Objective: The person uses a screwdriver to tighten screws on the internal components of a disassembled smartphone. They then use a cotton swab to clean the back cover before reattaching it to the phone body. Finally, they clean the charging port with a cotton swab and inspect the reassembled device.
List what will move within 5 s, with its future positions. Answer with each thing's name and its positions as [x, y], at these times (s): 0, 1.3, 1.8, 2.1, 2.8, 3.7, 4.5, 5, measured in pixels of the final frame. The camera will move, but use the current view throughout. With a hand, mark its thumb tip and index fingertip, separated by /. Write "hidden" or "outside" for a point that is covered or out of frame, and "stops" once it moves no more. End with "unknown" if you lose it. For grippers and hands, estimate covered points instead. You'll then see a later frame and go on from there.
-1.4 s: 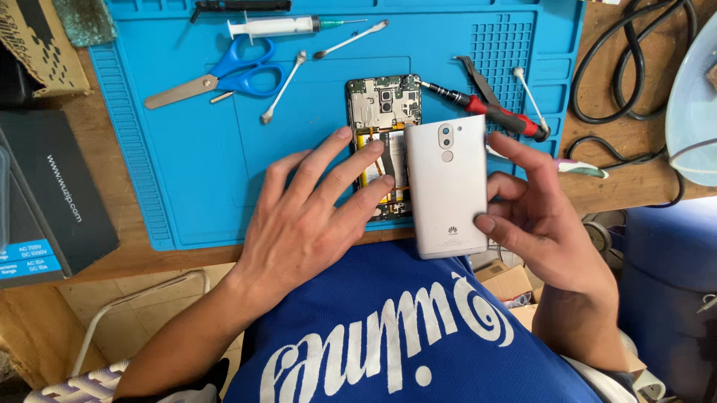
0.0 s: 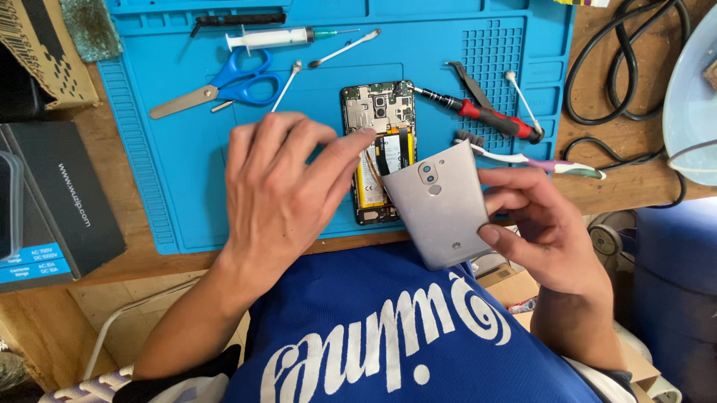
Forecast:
smartphone body: [380, 151] [380, 151] [380, 151] [380, 151] [380, 151] [379, 89] [385, 153] [383, 160]
silver phone back cover: [440, 206] [469, 240] [443, 175] [425, 183] [390, 172] [382, 156] [387, 160] [384, 165]
red and black screwdriver: [482, 114] [482, 114] [482, 114] [482, 114] [482, 114] [483, 95] [491, 82] [491, 82]
pink and green toothbrush: [533, 162] [533, 162] [533, 162] [533, 162] [533, 162] [549, 142] [555, 134] [555, 134]
cotton swab: [523, 101] [523, 101] [523, 101] [523, 101] [523, 101] [539, 78] stops
left hand: [358, 142]/[367, 132] [394, 156]/[385, 166] [361, 176]/[369, 179] [351, 170]/[370, 149] [339, 188]/[339, 173] [382, 209]/[364, 115] [401, 125]/[369, 79] [419, 108]/[363, 67]
right hand: [484, 234]/[484, 177] [500, 246]/[460, 169] [464, 220]/[493, 147] [452, 221]/[469, 141] [407, 197]/[438, 118] [416, 153]/[433, 93] [398, 206]/[429, 132] [395, 218]/[425, 149]

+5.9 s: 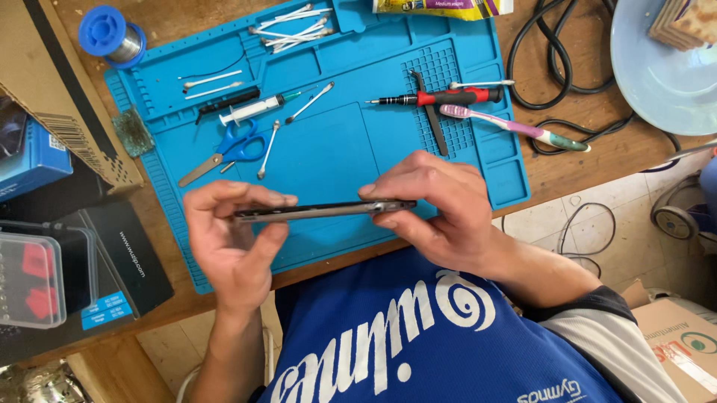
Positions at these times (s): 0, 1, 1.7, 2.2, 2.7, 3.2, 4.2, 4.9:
smartphone body: [325, 208] [366, 210] [275, 240] [289, 243] [314, 245] [280, 294] [82, 294] [135, 278]
silver phone back cover: [325, 213] [382, 216] [324, 234] [341, 238] [355, 239] [302, 253] [178, 286] [226, 270]
phone top end cap: [229, 101] [229, 101] [229, 101] [229, 101] [229, 101] [229, 101] [229, 101] [215, 85]
left hand: [283, 225]/[239, 192] [345, 205]/[351, 196] [323, 237]/[306, 216] [328, 250]/[325, 220] [327, 226]/[325, 217] [290, 231]/[299, 236] [126, 284]/[217, 259] [194, 278]/[238, 246]
right hand: [378, 218]/[368, 190] [396, 218]/[393, 194] [363, 220]/[383, 193] [352, 238]/[349, 215] [336, 227]/[339, 217] [331, 223]/[334, 220] [204, 146]/[202, 107] [170, 96]/[181, 93]

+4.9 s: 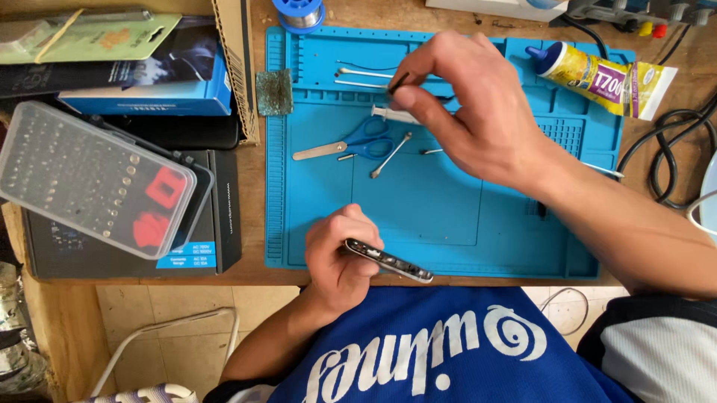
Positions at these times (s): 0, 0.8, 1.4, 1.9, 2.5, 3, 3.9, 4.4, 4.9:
smartphone body: [383, 262] [433, 222] [470, 263] [463, 268] [453, 275] [450, 279] [458, 276] [468, 281] [484, 255]
silver phone back cover: [379, 268] [425, 235] [459, 272] [452, 273] [446, 278] [445, 281] [455, 276] [463, 281] [480, 259]
phone top end cap: [403, 90] [540, 192] [530, 211] [516, 229] [503, 247] [510, 249] [495, 253] [495, 277] [474, 237]
left hand: [369, 269]/[376, 244] [466, 261]/[416, 185] [495, 296]/[463, 236] [493, 301]/[459, 248] [483, 299]/[462, 256] [485, 299]/[466, 264] [494, 288]/[461, 253] [499, 314]/[468, 250] [494, 260]/[465, 235]
right hand: [401, 93]/[403, 92] [576, 207]/[546, 206] [558, 226]/[539, 220] [559, 250]/[530, 239] [563, 267]/[509, 252] [564, 260]/[512, 256] [549, 289]/[497, 261] [520, 332]/[523, 261] [493, 275]/[494, 234]

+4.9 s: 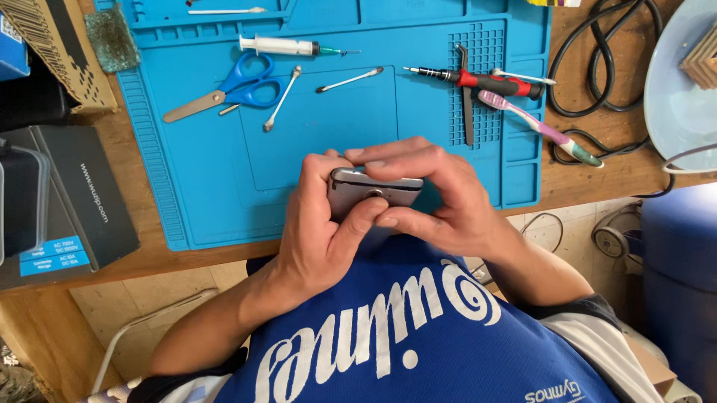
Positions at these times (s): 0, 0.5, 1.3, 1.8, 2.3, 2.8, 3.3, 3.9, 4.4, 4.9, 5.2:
smartphone body: [370, 199] [348, 215] [360, 209] [345, 213] [346, 214] [364, 254] [356, 223] [374, 164] [343, 141] [384, 202] [380, 205]
silver phone back cover: [365, 204] [347, 221] [361, 219] [347, 223] [344, 223] [365, 263] [358, 230] [375, 168] [344, 144] [381, 207] [378, 214]
phone top end cap: [376, 180] [354, 183] [370, 196] [344, 190] [349, 189] [367, 259] [351, 207] [372, 96] [325, 59] [399, 165] [389, 192]
left hand: [376, 203]/[354, 179] [329, 202]/[336, 182] [359, 212]/[354, 203] [334, 195]/[330, 159] [321, 203]/[314, 180] [349, 275]/[355, 239] [338, 228]/[328, 227] [365, 231]/[334, 247] [356, 230]/[317, 243] [375, 250]/[332, 255] [359, 239]/[354, 182]
right hand: [382, 220]/[375, 173] [371, 191]/[356, 161] [361, 200]/[358, 183] [356, 200]/[333, 176] [368, 193]/[342, 170] [389, 277]/[356, 237] [379, 224]/[377, 218] [389, 175]/[394, 192] [371, 203]/[383, 239] [393, 196]/[395, 203] [377, 213]/[395, 212]

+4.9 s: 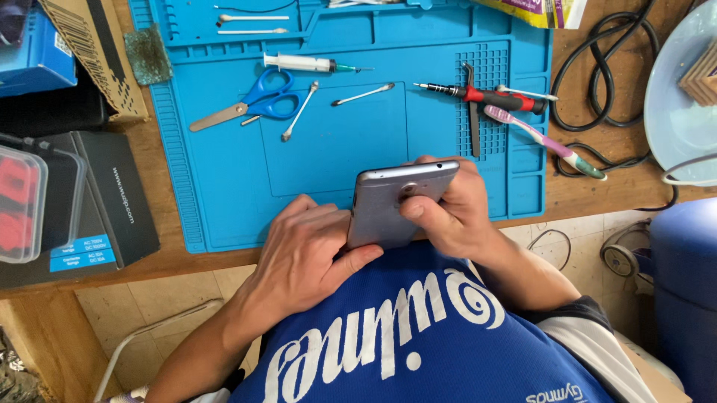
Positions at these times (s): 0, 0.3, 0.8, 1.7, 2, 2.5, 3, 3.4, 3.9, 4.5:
smartphone body: [394, 205] [392, 206] [387, 234] [384, 248] [379, 224] [383, 212] [341, 249] [309, 262] stops
silver phone back cover: [392, 209] [390, 214] [389, 242] [384, 260] [381, 236] [386, 223] [341, 259] [306, 272] stops
phone top end cap: [409, 170] [400, 193] [392, 236] [387, 258] [385, 231] [388, 218] [341, 256] [306, 268] [302, 266] [308, 269]
cotton swab: [300, 110] [300, 110] [300, 110] [300, 110] [300, 110] [300, 110] [300, 110] [300, 110] [300, 110] [288, 127]
left hand: [385, 250]/[343, 256] [373, 236]/[368, 183] [360, 245]/[363, 216] [376, 264]/[370, 233] [353, 216]/[357, 205] [347, 200]/[343, 202] [379, 270]/[371, 225] [347, 257]/[339, 242] [334, 257]/[327, 241] [330, 265]/[333, 242]
right hand: [404, 198]/[405, 206] [389, 213]/[405, 215] [422, 247]/[382, 212] [397, 273]/[364, 225] [386, 238]/[362, 204] [365, 203]/[367, 201] [344, 226]/[359, 226] [332, 219]/[335, 215] [293, 101]/[315, 117] [279, 88]/[306, 97]

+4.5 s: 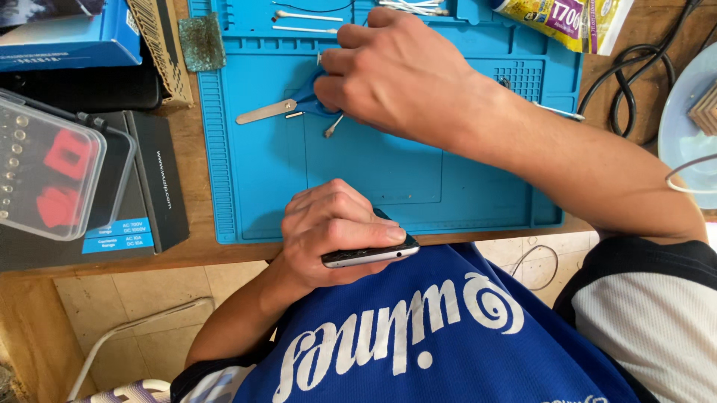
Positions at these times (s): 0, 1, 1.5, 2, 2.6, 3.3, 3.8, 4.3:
smartphone body: [372, 251] [406, 206] [460, 202] [453, 201] [461, 204] [460, 208] [460, 207] [475, 211]
silver phone back cover: [370, 261] [407, 211] [461, 207] [453, 206] [461, 209] [461, 213] [460, 213] [476, 217]
phone top end cap: [371, 257] [410, 206] [462, 203] [454, 202] [464, 206] [462, 210] [462, 210] [477, 214]
cotton swab: [337, 121] [455, 165] [536, 183] [553, 144] [569, 189] [538, 199] [542, 209] [527, 210]
left hand: [393, 254]/[397, 233] [441, 211]/[432, 191] [492, 206]/[485, 190] [486, 203]/[473, 191] [489, 205]/[481, 189] [491, 206]/[482, 192] [491, 206]/[483, 192] [501, 206]/[494, 193]
right hand: [333, 82]/[359, 94] [472, 162]/[459, 166] [530, 186]/[530, 180] [562, 139]/[552, 137] [566, 198]/[619, 156] [540, 200]/[580, 192] [544, 207]/[529, 202] [532, 222]/[565, 211]

